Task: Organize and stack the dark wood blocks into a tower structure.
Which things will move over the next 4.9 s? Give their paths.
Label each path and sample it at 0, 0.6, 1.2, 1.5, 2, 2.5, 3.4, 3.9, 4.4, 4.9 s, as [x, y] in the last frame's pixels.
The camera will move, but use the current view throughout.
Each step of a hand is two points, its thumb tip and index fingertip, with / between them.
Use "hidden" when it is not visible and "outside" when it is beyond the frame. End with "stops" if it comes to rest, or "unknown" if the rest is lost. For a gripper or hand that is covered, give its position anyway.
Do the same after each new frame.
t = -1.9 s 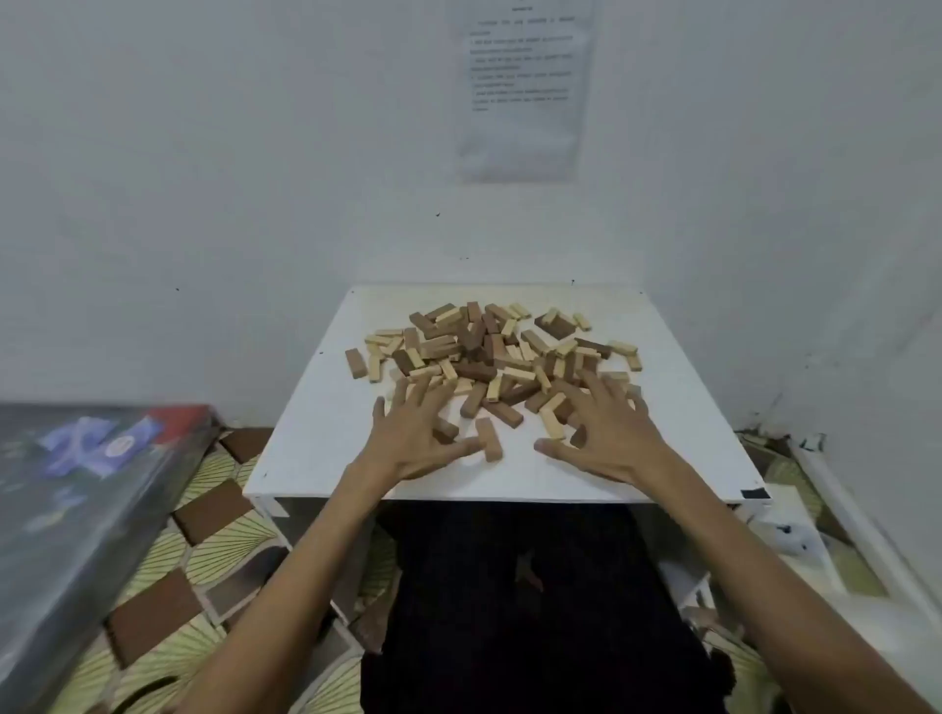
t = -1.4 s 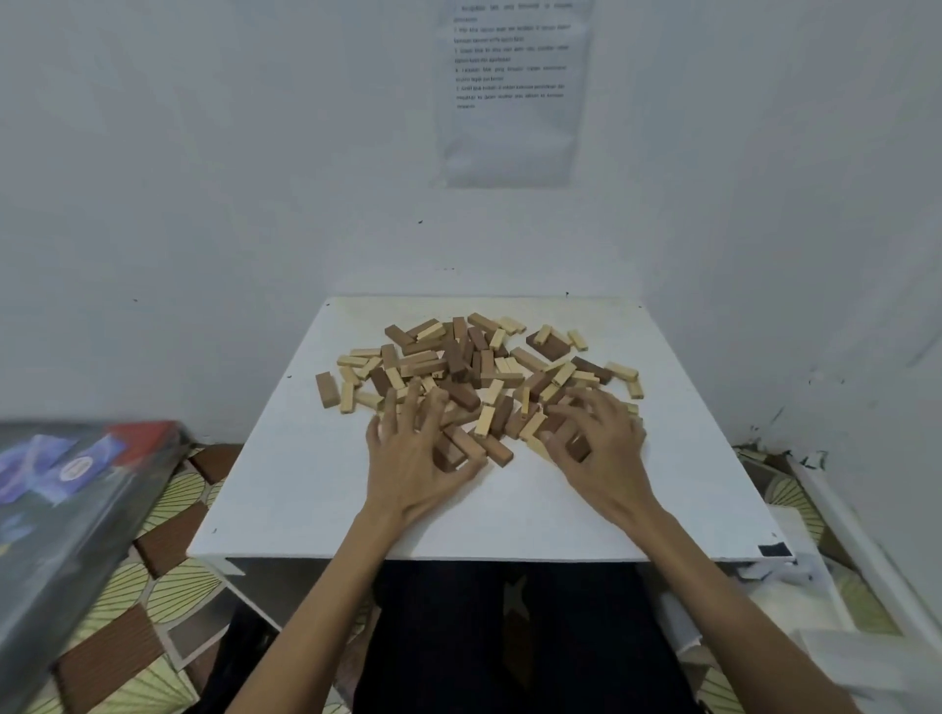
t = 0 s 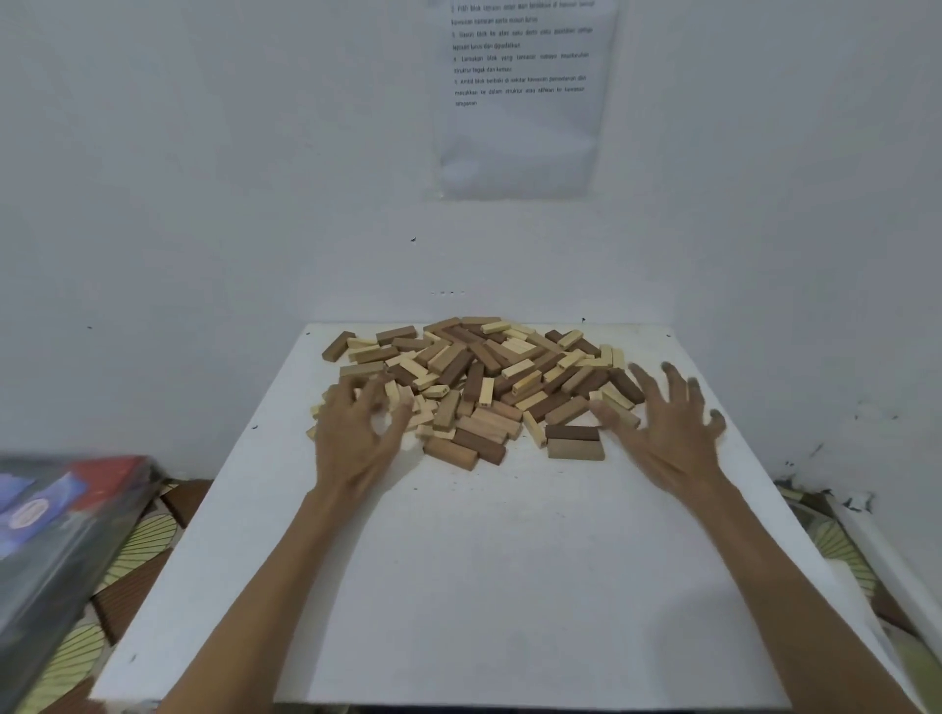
pile of wooden blocks: [483, 383] [486, 382] [488, 388] [485, 389] [484, 389] [487, 371] [491, 357] stops
pair of tan and dark brown blocks: hidden [484, 445] [484, 445] [484, 445] [484, 445] [485, 435] [486, 419] [500, 428] [489, 445] [496, 534]
light brown wooden block: hidden [507, 420] [507, 420] [507, 420] [507, 420] hidden hidden hidden [554, 486] [535, 568]
reddish brown wooden block: [450, 453] [450, 453] [450, 453] [450, 453] [450, 453] [457, 456] hidden hidden hidden [432, 428]
left hand: [405, 397]/[388, 378] [421, 398]/[387, 350] [420, 361]/[386, 320] [415, 354]/[404, 328] [441, 356]/[430, 327] [479, 467]/[463, 391] [481, 428]/[488, 397] [486, 439]/[491, 408] [491, 468]/[477, 434] [489, 572]/[489, 494]
right hand: [600, 402]/[633, 369] [556, 397]/[581, 351] [546, 369]/[562, 327] [544, 361]/[550, 328] [509, 352]/[516, 325] [495, 459]/[503, 412] [526, 419]/[539, 410] [550, 410]/[554, 395] [556, 493]/[555, 473] [523, 598]/[546, 512]

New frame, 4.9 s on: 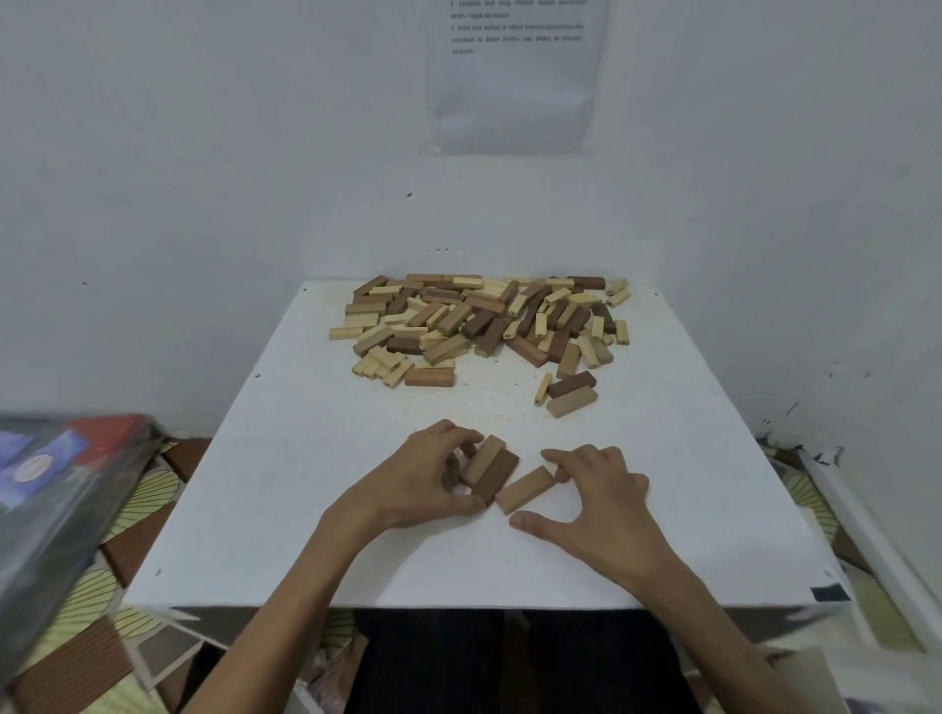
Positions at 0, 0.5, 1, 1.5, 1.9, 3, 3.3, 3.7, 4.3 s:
pair of tan and dark brown blocks: [490, 468] [491, 474] [495, 480] [492, 481] [416, 490] [261, 489] stops
light brown wooden block: [525, 489] [518, 488] [523, 495] [522, 489] [448, 493] [301, 480] stops
left hand: [484, 501]/[484, 434] [491, 508]/[491, 432] [490, 512]/[500, 427] [497, 516]/[499, 455] [424, 528]/[429, 461] [279, 522]/[274, 460] stops
right hand: [514, 519]/[536, 449] [519, 503]/[524, 443] [510, 547]/[525, 461] [506, 519]/[516, 465] [435, 528]/[439, 468] [295, 518]/[283, 456] stops

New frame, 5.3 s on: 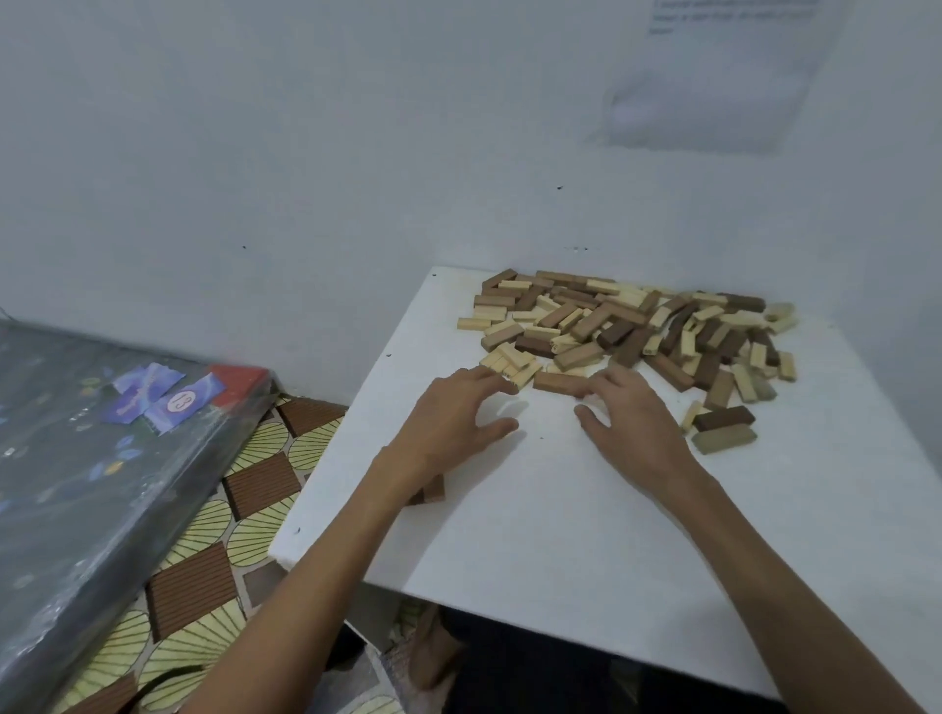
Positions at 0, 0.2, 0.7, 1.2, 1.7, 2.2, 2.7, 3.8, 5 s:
reddish brown wooden block: [561, 384] [561, 384] [575, 388] [579, 382] [557, 446] [571, 485] [593, 496] [621, 498] [617, 491]
pair of dark brown blocks: [624, 342] [624, 342] [622, 341] [629, 349] [625, 445] [630, 493] [628, 492] [628, 531] [620, 522]
left hand: [518, 419]/[517, 390] [552, 412]/[553, 375] [573, 389]/[565, 373] [585, 381]/[558, 381] [573, 442]/[531, 463] [576, 536]/[563, 458] [644, 547]/[605, 472] [614, 548]/[604, 478] [604, 548]/[598, 484]
right hand: [582, 408]/[578, 395] [595, 409]/[588, 385] [640, 343]/[622, 310] [634, 361]/[614, 324] [609, 464]/[614, 413] [673, 510]/[645, 451] [667, 505]/[625, 451] [642, 559]/[628, 491] [642, 554]/[635, 492]

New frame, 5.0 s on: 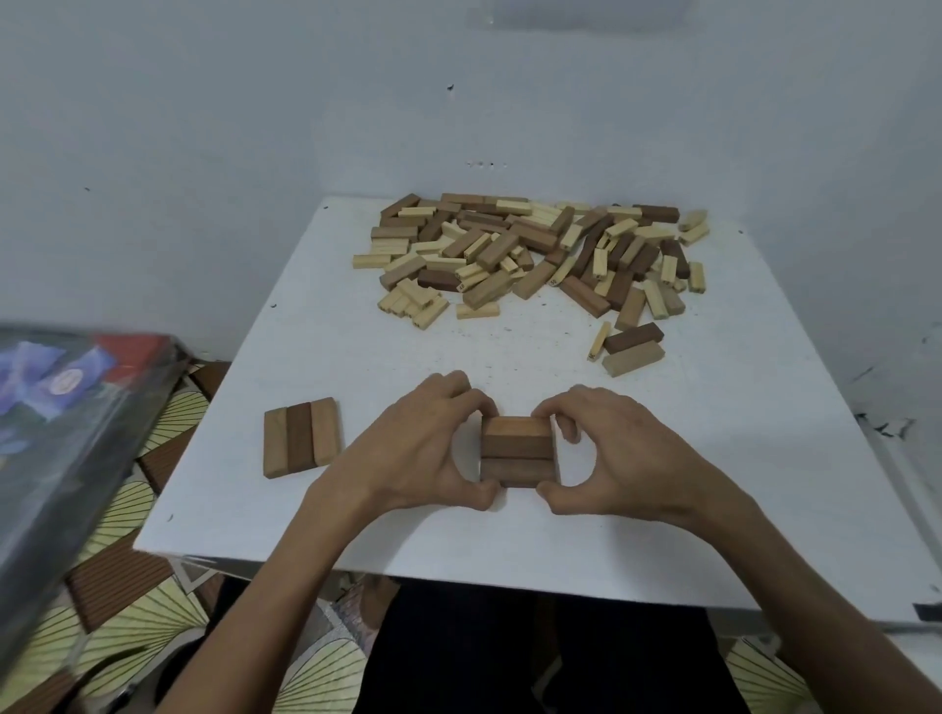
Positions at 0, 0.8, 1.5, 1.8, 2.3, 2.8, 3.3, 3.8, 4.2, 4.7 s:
reddish brown wooden block: [517, 427] [301, 400] [291, 403] stops
pair of dark brown blocks: [518, 459] [301, 432] [293, 435] stops
pair of olive tan and dark blocks: [633, 349] [633, 349] [633, 349] [633, 349] [633, 349] [633, 349] [633, 349] [630, 349] [628, 349] [632, 371]
brown wooden block: [584, 296] [584, 296] [584, 296] [584, 296] [584, 296] [584, 296] [584, 296] [584, 296] [587, 296] [558, 339]
left hand: [501, 488]/[498, 422] [275, 458]/[272, 389] [266, 461]/[264, 393] [268, 463]/[264, 394] [272, 467]/[265, 398] [274, 468]/[267, 394] [308, 448]/[289, 363] [518, 379]/[511, 330] [569, 304]/[603, 286] [559, 352]/[562, 343]
right hand: [541, 488]/[535, 426] [319, 458]/[314, 384] [316, 458]/[308, 385] [316, 458]/[310, 389] [318, 457]/[309, 387] [314, 460]/[308, 370] [355, 440]/[356, 367] [585, 377]/[587, 356] [663, 375]/[636, 328] [639, 390]/[634, 362]

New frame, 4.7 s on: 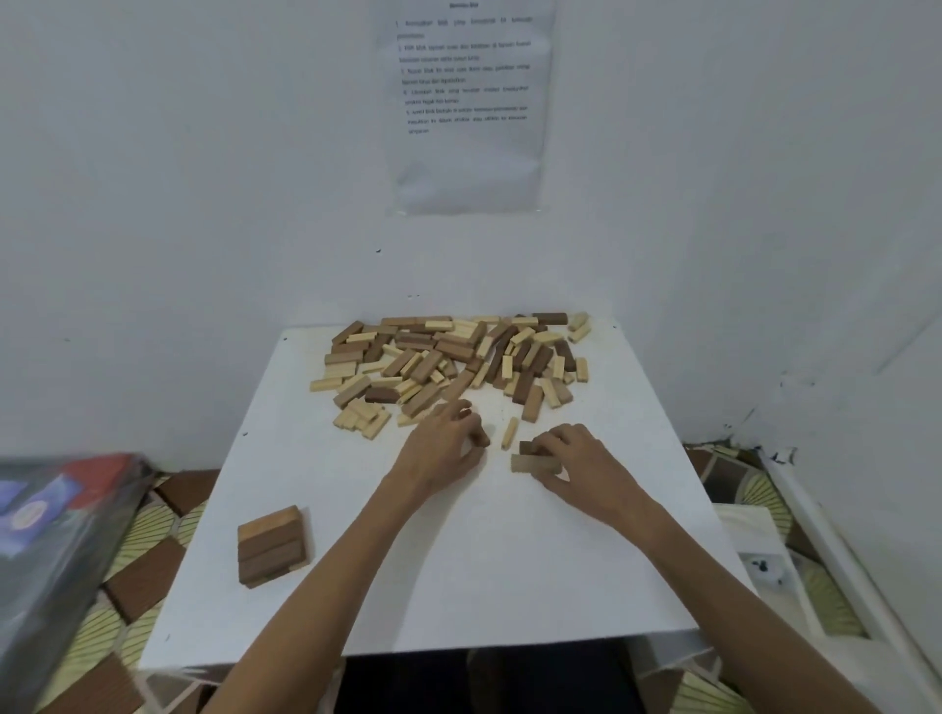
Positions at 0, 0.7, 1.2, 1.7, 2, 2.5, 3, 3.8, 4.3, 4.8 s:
pair of olive tan and dark blocks: [536, 456] [487, 508] [493, 514] [495, 521] [495, 522] [495, 521] [463, 513] [274, 530] [267, 534] [267, 536]
brown wooden block: [480, 436] [460, 514] [468, 517] [469, 522] [470, 523] [470, 522] [435, 516] [246, 542] [240, 547] [240, 547]
left hand: [478, 449]/[480, 442] [481, 549]/[465, 500] [473, 553]/[475, 486] [488, 554]/[484, 490] [479, 552]/[476, 489] [481, 553]/[478, 492] [452, 547]/[440, 471] [267, 568]/[237, 492] [258, 572]/[233, 499] [260, 573]/[234, 504]
right hand: [539, 473]/[534, 450] [508, 538]/[492, 482] [497, 544]/[492, 484] [492, 554]/[491, 491] [493, 552]/[492, 494] [492, 552]/[491, 493] [464, 546]/[458, 481] [277, 564]/[269, 503] [270, 566]/[261, 507] [271, 566]/[263, 508]

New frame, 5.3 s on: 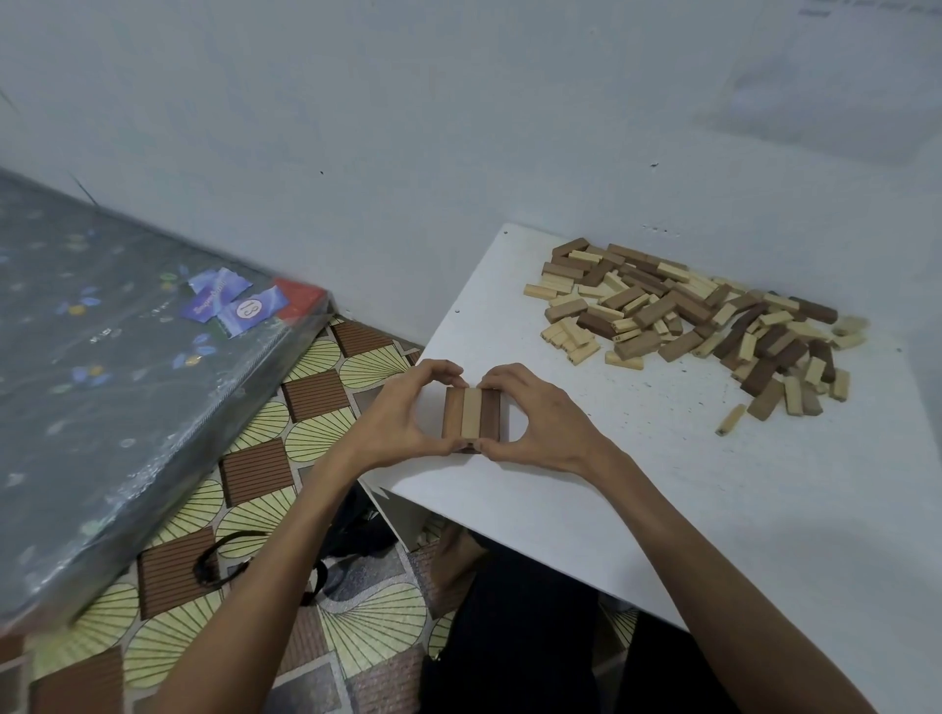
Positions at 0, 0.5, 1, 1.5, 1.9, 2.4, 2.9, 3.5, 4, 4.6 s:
tan wooden block: hidden hidden [567, 310] [567, 310] [567, 310] [567, 310] [572, 313] [573, 310] [574, 308] [633, 409]
pair of tan wooden blocks: hidden hidden [639, 345] [639, 345] [639, 345] [639, 345] [642, 347] [660, 314] [666, 323] [672, 433]
left hand: [470, 444]/[461, 374] [470, 445]/[463, 375] [462, 451]/[455, 369] [458, 449]/[446, 373] [462, 450]/[446, 373] [495, 439]/[489, 363] [576, 339]/[571, 325] [573, 310]/[573, 310] [575, 305]/[562, 316] [633, 403]/[640, 378]
right hand: [477, 443]/[481, 386] [476, 444]/[480, 387] [485, 455]/[489, 373] [486, 448]/[492, 384] [485, 445]/[489, 387] [515, 440]/[522, 383] [673, 357]/[652, 341] [675, 326]/[681, 304] [662, 336]/[666, 312] [646, 457]/[686, 420]

